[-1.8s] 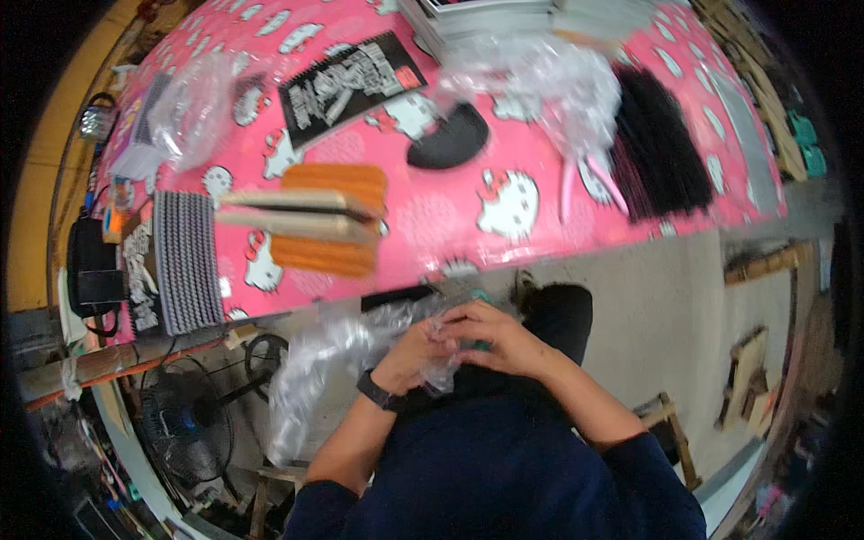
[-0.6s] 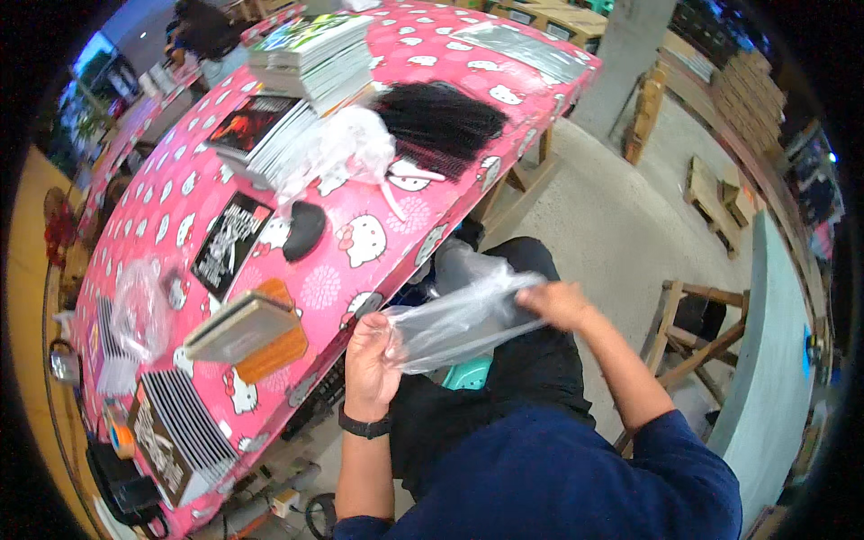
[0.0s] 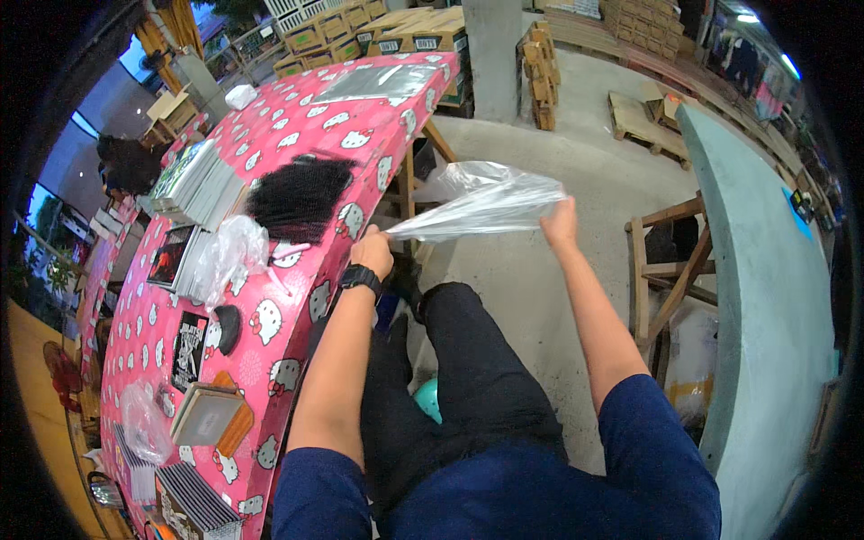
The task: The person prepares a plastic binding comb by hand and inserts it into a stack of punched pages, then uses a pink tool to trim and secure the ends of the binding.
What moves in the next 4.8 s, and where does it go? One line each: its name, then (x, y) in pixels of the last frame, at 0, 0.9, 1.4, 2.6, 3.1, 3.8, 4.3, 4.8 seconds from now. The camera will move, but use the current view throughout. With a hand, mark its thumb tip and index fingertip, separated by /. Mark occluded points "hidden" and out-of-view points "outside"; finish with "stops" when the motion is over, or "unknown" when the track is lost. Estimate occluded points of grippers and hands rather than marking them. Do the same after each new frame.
clear plastic bag: (483, 202) (416, 272) (376, 329) (344, 371) (327, 333) (432, 289) (451, 292) (440, 282)
left hand: (381, 247)/(388, 242) (340, 308)/(356, 282) (263, 354)/(271, 343) (300, 411)/(296, 396) (268, 333)/(276, 326) (335, 298)/(346, 271) (341, 262)/(368, 276) (382, 275)/(389, 287)
right hand: (546, 213)/(555, 198) (468, 347)/(454, 320) (395, 411)/(384, 414) (334, 357)/(326, 354) (354, 319)/(324, 312) (349, 302)/(345, 302) (401, 303)/(400, 306) (399, 341)/(398, 326)

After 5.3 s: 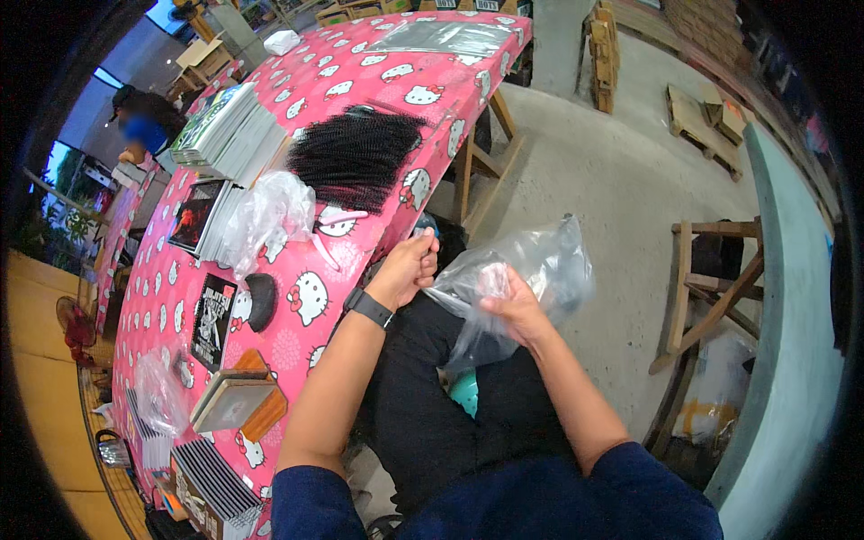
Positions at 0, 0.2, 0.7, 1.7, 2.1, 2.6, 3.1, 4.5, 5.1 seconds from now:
left hand: (426, 231)/(433, 251) (461, 276)/(452, 279) (454, 313)/(450, 286) (424, 294)/(437, 249) (433, 310)/(425, 301) (431, 314)/(425, 308) (421, 301)/(426, 279) (447, 293)/(446, 302) (450, 292)/(454, 300)
right hand: (479, 298)/(484, 273) (491, 305)/(505, 273) (539, 346)/(552, 332) (441, 289)/(434, 289) (452, 303)/(427, 300) (451, 302)/(435, 299) (444, 298)/(444, 292) (470, 325)/(466, 336) (460, 278)/(455, 260)

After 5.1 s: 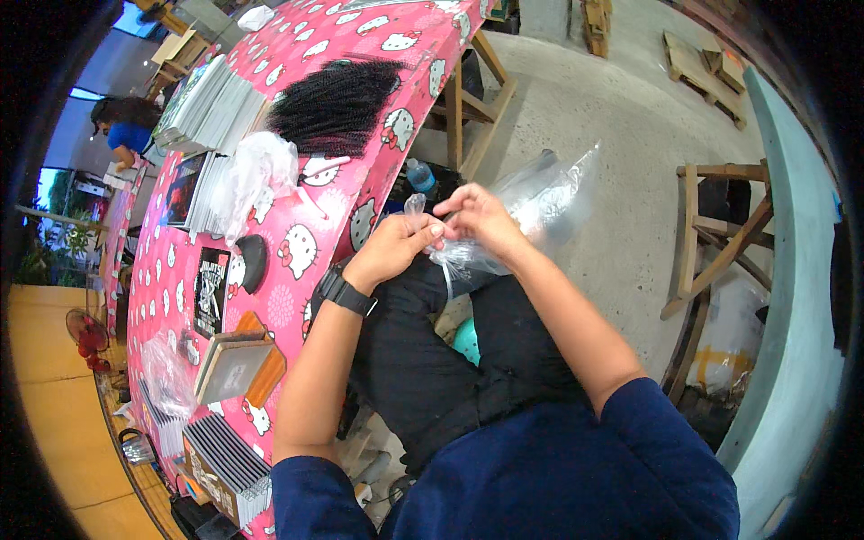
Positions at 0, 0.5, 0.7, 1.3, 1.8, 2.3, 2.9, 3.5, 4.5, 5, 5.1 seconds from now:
clear plastic bag: (529, 209) (527, 212) (531, 211) (527, 212) (541, 214) (533, 220) (535, 215) (531, 219) (407, 301) (344, 343) (344, 343)
clear plastic bag: (258, 175) (258, 175) (258, 175) (258, 175) (258, 175) (258, 175) (258, 175) (258, 175) (258, 175) (258, 175) (249, 198)
left hand: (437, 229)/(444, 239) (418, 234)/(406, 178) (431, 236)/(410, 173) (431, 229)/(432, 240) (429, 239)/(430, 240) (433, 222)/(431, 242) (429, 252)/(425, 234) (432, 271)/(424, 274) (317, 388)/(315, 388) (330, 400)/(329, 400) (332, 401)/(330, 401)
right hand: (448, 214)/(441, 198) (442, 238)/(443, 230) (438, 235)/(442, 228) (466, 226)/(456, 241) (421, 217)/(418, 214) (433, 247)/(444, 240) (442, 249)/(440, 255) (457, 228)/(454, 225) (450, 242)/(444, 240) (272, 171)/(257, 162) (258, 176)/(243, 171)

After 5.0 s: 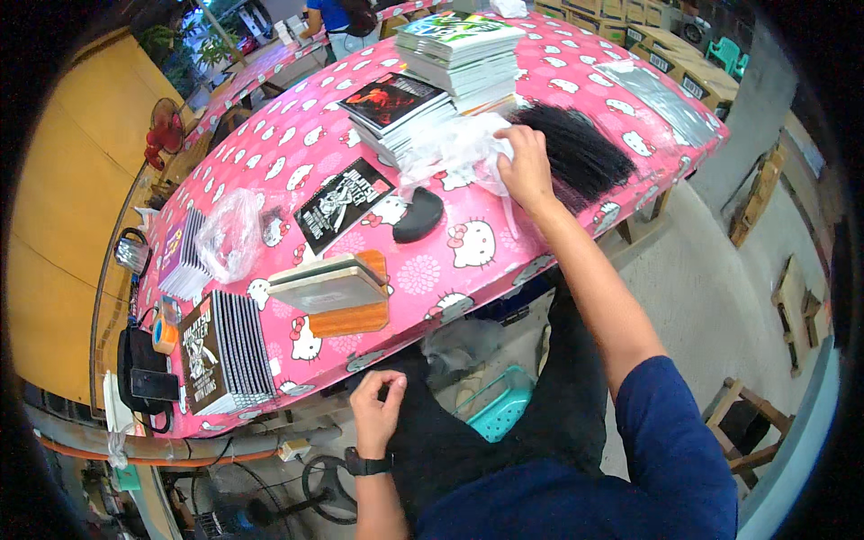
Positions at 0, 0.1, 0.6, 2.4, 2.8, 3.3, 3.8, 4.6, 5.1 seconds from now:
clear plastic bag: (462, 151) (446, 155) (455, 164) (506, 300) (530, 274) (552, 345) (573, 309) (640, 332) (665, 295)
left hand: (400, 379)/(397, 378) (400, 380)/(396, 379) (404, 356)/(404, 352) (422, 289)/(441, 276) (543, 386)/(569, 330) (544, 327)/(532, 316) (570, 292)/(557, 280) (679, 329)/(671, 321) (680, 347)/(673, 338)
right hand: (499, 159)/(493, 141) (479, 149)/(470, 134) (478, 161)/(481, 160) (552, 402)/(556, 368) (551, 405)/(551, 401) (601, 376)/(596, 354) (614, 345)/(611, 334) (715, 334)/(708, 355) (692, 341)/(690, 339)

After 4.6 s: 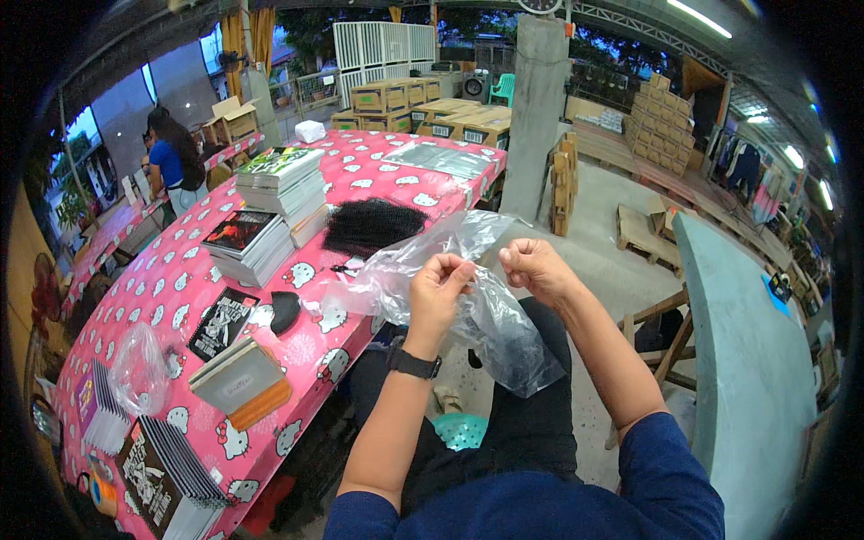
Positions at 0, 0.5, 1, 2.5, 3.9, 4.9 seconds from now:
clear plastic bag: (459, 290) (462, 260) (456, 267) (487, 324) (451, 335) (457, 324)
left hand: (472, 263)/(467, 266) (487, 276)/(479, 276) (414, 249)/(419, 250) (444, 351)/(451, 324) (478, 394)/(430, 364) (476, 333)/(464, 307)
right hand: (498, 250)/(508, 265) (487, 265)/(490, 267) (516, 247)/(520, 246) (561, 351)/(560, 351) (482, 262)/(477, 270) (475, 272)/(475, 278)

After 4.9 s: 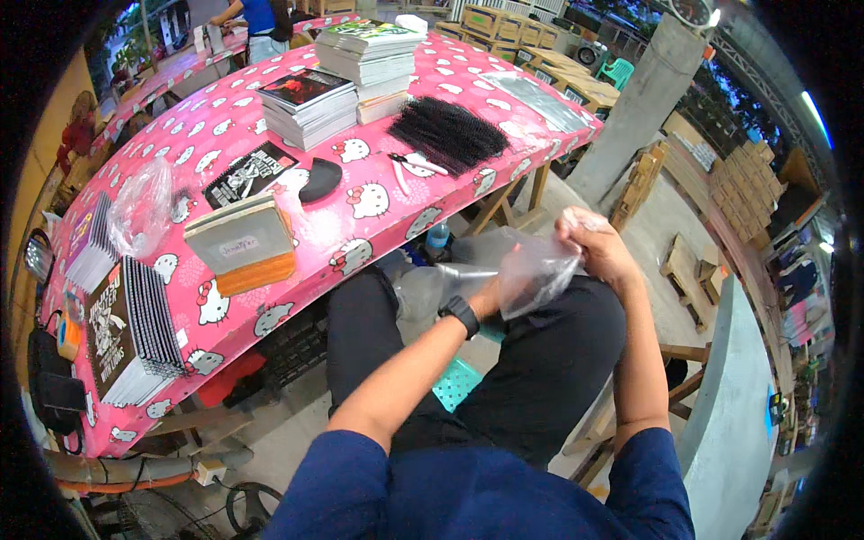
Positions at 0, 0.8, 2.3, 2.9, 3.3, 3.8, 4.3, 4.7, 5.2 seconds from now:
clear plastic bag: (516, 270) (525, 239) (476, 276) (466, 278) (464, 282) (464, 278) (464, 276) (464, 277) (497, 272)
left hand: (526, 289)/(524, 257) (466, 175)/(482, 166) (524, 266)/(531, 261) (538, 270)/(537, 260) (527, 267)/(525, 263) (536, 284)/(536, 263) (534, 263)/(532, 256) (524, 254)/(520, 259) (501, 271)/(505, 280)
right hand: (569, 227)/(564, 234) (606, 286)/(597, 285) (541, 271)/(537, 272) (536, 267)/(530, 266) (544, 264)/(543, 259) (545, 269)/(540, 269) (546, 264)/(534, 266) (550, 252)/(549, 250) (595, 304)/(594, 305)

